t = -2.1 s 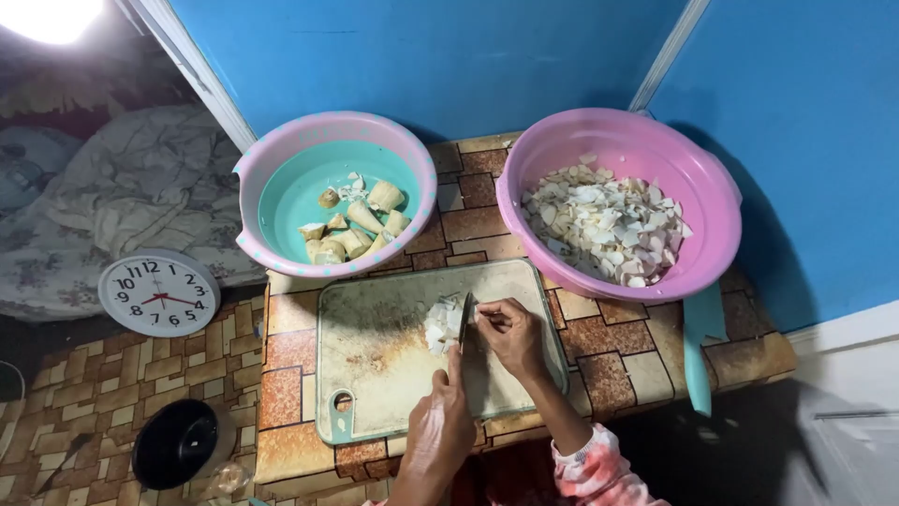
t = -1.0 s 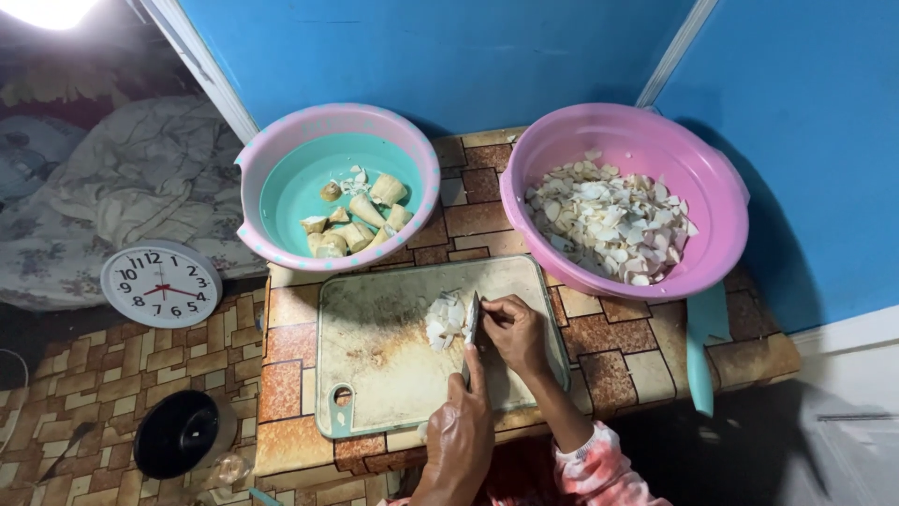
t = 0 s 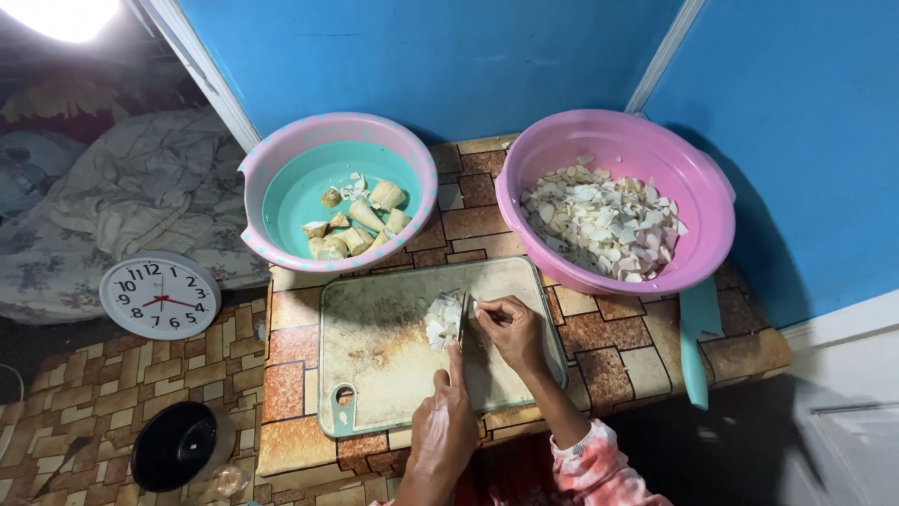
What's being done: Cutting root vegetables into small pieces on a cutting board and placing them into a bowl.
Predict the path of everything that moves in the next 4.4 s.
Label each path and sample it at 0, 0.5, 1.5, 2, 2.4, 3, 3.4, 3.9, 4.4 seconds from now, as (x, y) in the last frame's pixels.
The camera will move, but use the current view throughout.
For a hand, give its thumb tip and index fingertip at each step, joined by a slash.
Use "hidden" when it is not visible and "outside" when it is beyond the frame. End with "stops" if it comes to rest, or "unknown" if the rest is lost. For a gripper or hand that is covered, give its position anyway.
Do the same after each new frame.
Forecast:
long dark-bladed knife: (459, 340) (470, 350) (472, 328) (470, 350) (472, 350) (472, 328) (473, 322) (460, 346) (470, 353)
left hand: (455, 414)/(449, 345) (462, 422)/(466, 362) (459, 395)/(463, 330) (460, 420)/(462, 357) (464, 416)/(467, 359) (478, 388)/(468, 333) (473, 374)/(468, 327) (457, 423)/(452, 354) (458, 427)/(463, 364)

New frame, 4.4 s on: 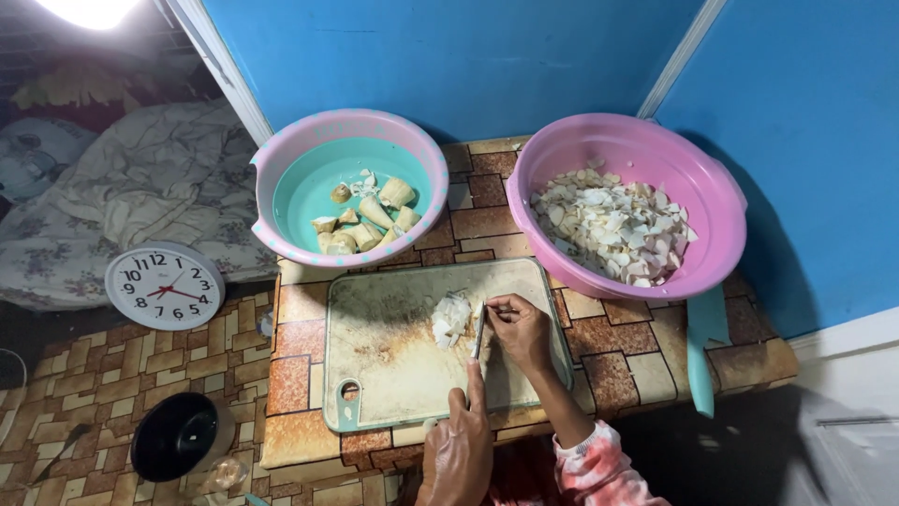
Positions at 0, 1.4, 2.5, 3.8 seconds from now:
long dark-bladed knife: (476, 353) (473, 352) (476, 335) (399, 399)
left hand: (462, 426)/(469, 363) (463, 432)/(464, 357) (460, 404)/(469, 338) (398, 441)/(391, 379)
right hand: (486, 310)/(487, 306) (486, 311)/(487, 306) (490, 310)/(488, 305) (452, 351)/(449, 283)

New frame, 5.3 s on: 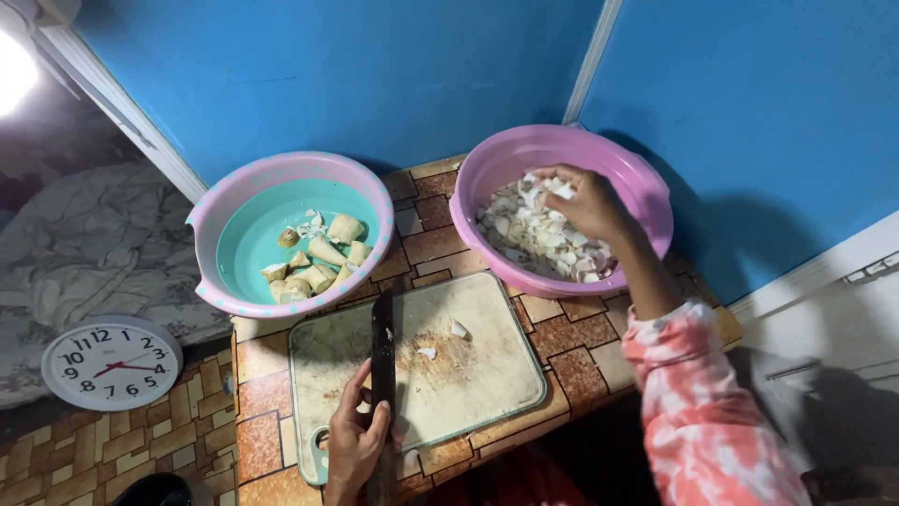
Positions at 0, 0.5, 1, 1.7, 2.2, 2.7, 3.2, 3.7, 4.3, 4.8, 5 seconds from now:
long dark-bladed knife: (384, 398) (383, 398) (384, 398) (378, 410) (378, 415) (379, 415) (383, 409) (385, 407) (376, 413) (413, 391) (419, 384)
small peeled root vegetable piece: (459, 330) (459, 330) (459, 330) (459, 330) (459, 330) (459, 330) (459, 330) (459, 330) (459, 333) (450, 337) (444, 340)
left hand: (385, 399)/(370, 360) (384, 400)/(370, 360) (386, 402)/(371, 362) (380, 404)/(364, 366) (378, 402)/(363, 365) (379, 401)/(365, 364) (385, 402)/(368, 364) (385, 403)/(370, 364) (382, 409)/(375, 405) (411, 442)/(399, 377) (432, 454)/(405, 385)
right hand: (544, 200)/(533, 175) (557, 213)/(558, 189) (559, 207)/(568, 179) (429, 362)/(421, 357) (425, 426)/(423, 426) (415, 455)/(414, 449) (513, 278)/(513, 286) (561, 232)/(565, 217) (463, 345)/(458, 329) (454, 337)/(456, 332) (447, 340)/(447, 333)

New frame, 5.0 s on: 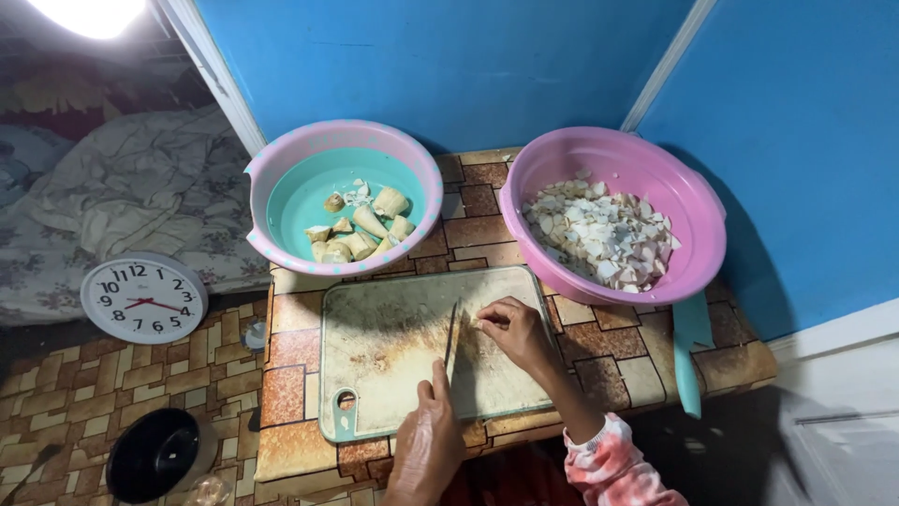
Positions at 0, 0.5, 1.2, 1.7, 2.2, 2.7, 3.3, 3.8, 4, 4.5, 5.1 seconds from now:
long dark-bladed knife: (447, 361) (466, 365) (467, 364) (467, 363) (468, 348) (469, 366) (471, 353) (467, 351) (468, 361) (471, 360) (470, 346)
left hand: (450, 430)/(433, 360) (460, 427)/(462, 368) (461, 424)/(462, 369) (468, 417)/(467, 366) (454, 413)/(461, 352) (461, 427)/(466, 372) (464, 418)/(465, 357) (455, 415)/(458, 352) (456, 433)/(459, 365) (460, 425)/(464, 368) (454, 410)/(458, 345)

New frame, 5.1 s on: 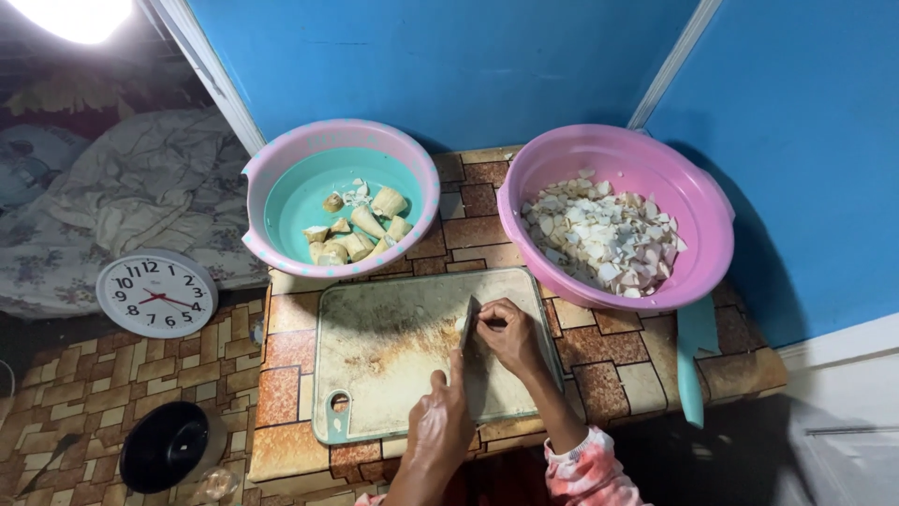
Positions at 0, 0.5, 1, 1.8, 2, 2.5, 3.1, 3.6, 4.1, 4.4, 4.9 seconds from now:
long dark-bladed knife: (462, 349) (463, 367) (465, 359) (459, 360) (464, 367) (466, 363) (466, 349) (466, 368) (467, 365) (468, 360) (465, 349)
left hand: (445, 414)/(450, 348) (448, 438)/(454, 373) (438, 415)/(460, 368) (457, 425)/(451, 359) (458, 435)/(452, 370) (459, 425)/(457, 369) (452, 412)/(454, 350) (455, 439)/(454, 373) (463, 431)/(458, 371) (464, 428)/(460, 363) (451, 413)/(453, 348)

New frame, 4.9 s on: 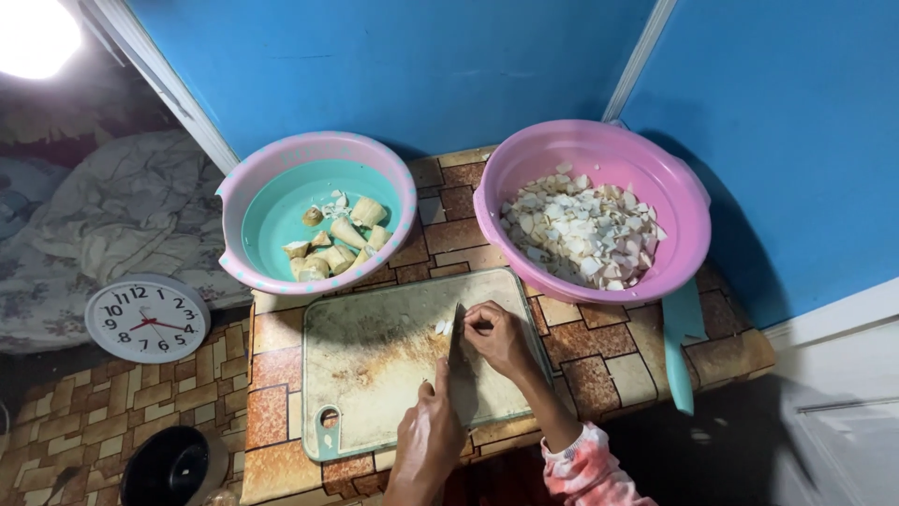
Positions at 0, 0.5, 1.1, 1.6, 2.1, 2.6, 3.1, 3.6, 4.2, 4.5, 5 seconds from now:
long dark-bladed knife: (449, 356) (452, 373) (455, 365) (450, 356) (453, 374) (455, 367) (455, 356) (451, 373) stops
left hand: (439, 421)/(438, 356) (452, 442)/(440, 375) (452, 436)/(447, 366) (441, 420)/(438, 357) (448, 444)/(441, 377) (453, 434)/(448, 371) (448, 420)/(444, 359) (449, 440)/(438, 376) (446, 439)/(438, 373) (455, 436)/(442, 373) (446, 434)/(448, 380)

